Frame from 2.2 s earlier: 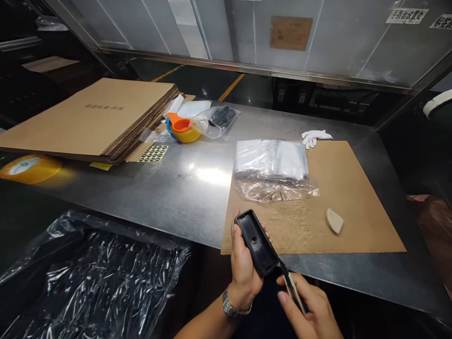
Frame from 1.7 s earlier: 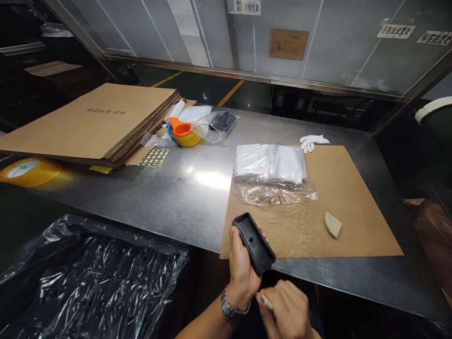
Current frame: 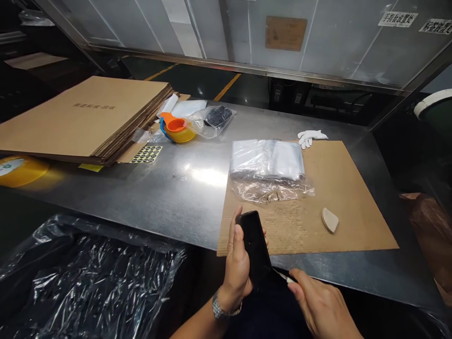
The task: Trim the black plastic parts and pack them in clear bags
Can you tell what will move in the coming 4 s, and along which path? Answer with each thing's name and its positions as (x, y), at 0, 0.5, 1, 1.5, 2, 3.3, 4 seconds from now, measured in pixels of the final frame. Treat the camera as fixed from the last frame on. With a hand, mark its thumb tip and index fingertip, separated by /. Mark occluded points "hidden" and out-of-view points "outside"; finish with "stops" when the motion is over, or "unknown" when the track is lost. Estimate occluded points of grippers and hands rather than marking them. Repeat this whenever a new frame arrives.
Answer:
black plastic shell: hidden hidden (257, 246) (272, 254) (278, 259) hidden (272, 259)
utility knife: (288, 280) (283, 280) (288, 305) (298, 301) (289, 305) (307, 254) (311, 216)
right hand: (294, 285)/(289, 280) (291, 286)/(297, 300) (278, 291)/(279, 325) (277, 286)/(289, 295) (269, 287)/(285, 301) (281, 258)/(284, 253) (310, 220)/(311, 214)

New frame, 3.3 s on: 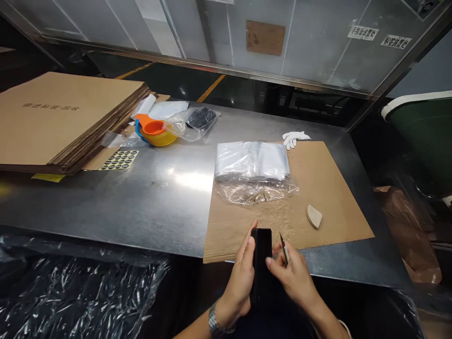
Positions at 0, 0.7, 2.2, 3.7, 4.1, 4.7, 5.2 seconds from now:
black plastic shell: hidden (257, 254) (251, 233) stops
utility knife: (285, 250) (296, 216) (302, 230) stops
small clear plastic bag: hidden hidden hidden (270, 185) (275, 192) (312, 219) (269, 222)
right hand: (268, 257)/(271, 252) (296, 217)/(297, 212) (279, 214)/(272, 211) (276, 194)/(270, 198) (288, 188)/(285, 193) (318, 229)/(315, 229) (270, 228)/(267, 235)

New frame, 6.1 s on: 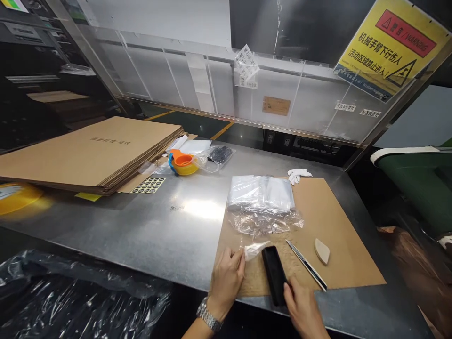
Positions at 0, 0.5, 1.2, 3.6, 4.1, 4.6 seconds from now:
black plastic shell: (275, 275) (282, 313) (288, 292) hidden hidden hidden
black plastic shell: outside outside outside outside (431, 185) (274, 272)
small clear plastic bag: (253, 250) (265, 255) (279, 276) hidden hidden hidden
left hand: (242, 256)/(245, 253) (259, 273)/(265, 268) (283, 311)/(290, 304) unknown
right hand: (283, 283)/(284, 295) (286, 313)/(287, 337) (294, 307)/(296, 286) outside (420, 186)/(425, 179) (312, 256)/(312, 243)

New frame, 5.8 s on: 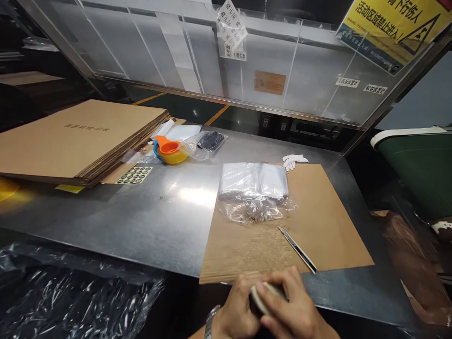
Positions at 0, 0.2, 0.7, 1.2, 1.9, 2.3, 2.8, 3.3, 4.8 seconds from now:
black plastic shell: (256, 303) (255, 287) (251, 282) (257, 299) (256, 282) (249, 285) (247, 280) (250, 279) (237, 267)
beige wedge-shaped pad: (263, 299) (275, 283) (272, 300) (254, 292) (248, 311) (252, 318) (310, 237) stops
left hand: (273, 314)/(269, 314) (261, 303)/(271, 268) (247, 251)/(255, 240) (252, 256)/(278, 284) (250, 250)/(262, 246) (245, 249)/(256, 256) (254, 266)/(249, 262) (239, 252)/(260, 261) (217, 245)/(232, 231)
right hand: (271, 320)/(259, 284) (279, 297)/(272, 265) (273, 315)/(270, 284) (263, 301)/(254, 277) (249, 328)/(239, 306) (253, 331)/(243, 320) (307, 238)/(307, 229) (291, 248)/(291, 243) unknown

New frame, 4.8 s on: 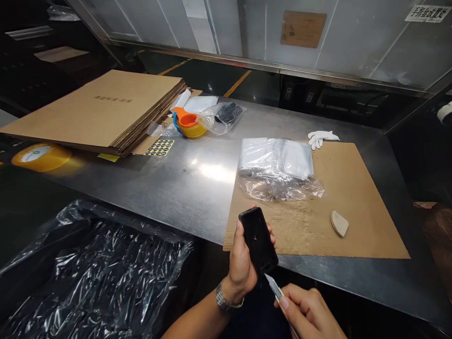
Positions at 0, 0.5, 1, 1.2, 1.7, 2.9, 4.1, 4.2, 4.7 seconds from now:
black plastic shell: (258, 241) (280, 286) (282, 294) (280, 293) (264, 248) (254, 239) (237, 245) (238, 246) (246, 238)
utility knife: hidden (326, 255) (330, 265) (329, 263) (309, 274) (276, 289) (269, 284) (270, 285) (276, 281)
left hand: (242, 220)/(255, 208) (275, 242)/(302, 288) (279, 251)/(303, 311) (278, 250)/(302, 308) (254, 221)/(277, 238) (236, 222)/(248, 206) (213, 241)/(221, 218) (215, 242)/(220, 218) (223, 229)/(236, 210)

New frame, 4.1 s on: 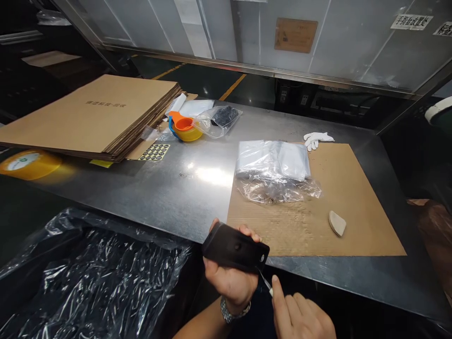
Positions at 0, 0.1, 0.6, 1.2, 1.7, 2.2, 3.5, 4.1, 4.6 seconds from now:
black plastic shell: (236, 249) (237, 249) (244, 241) (251, 245) (252, 247) (257, 246) (263, 245) (282, 263) (285, 285)
utility knife: (269, 287) (270, 288) (274, 283) (288, 278) (286, 279) (292, 278) (291, 308) (292, 282) (301, 253)
left hand: (211, 246)/(219, 221) (213, 247)/(218, 222) (221, 233)/(234, 213) (233, 225)/(256, 223) (232, 228)/(244, 211) (244, 221)/(268, 231) (251, 219)/(273, 228) (279, 234)/(296, 256) (281, 245)/(301, 273)
right hand: (283, 295)/(274, 279) (288, 295)/(274, 280) (292, 292)/(280, 274) (295, 288)/(288, 265) (293, 289)/(287, 268) (300, 283)/(293, 277) (287, 295)/(283, 316) (275, 292)/(291, 292) (288, 261)/(291, 248)

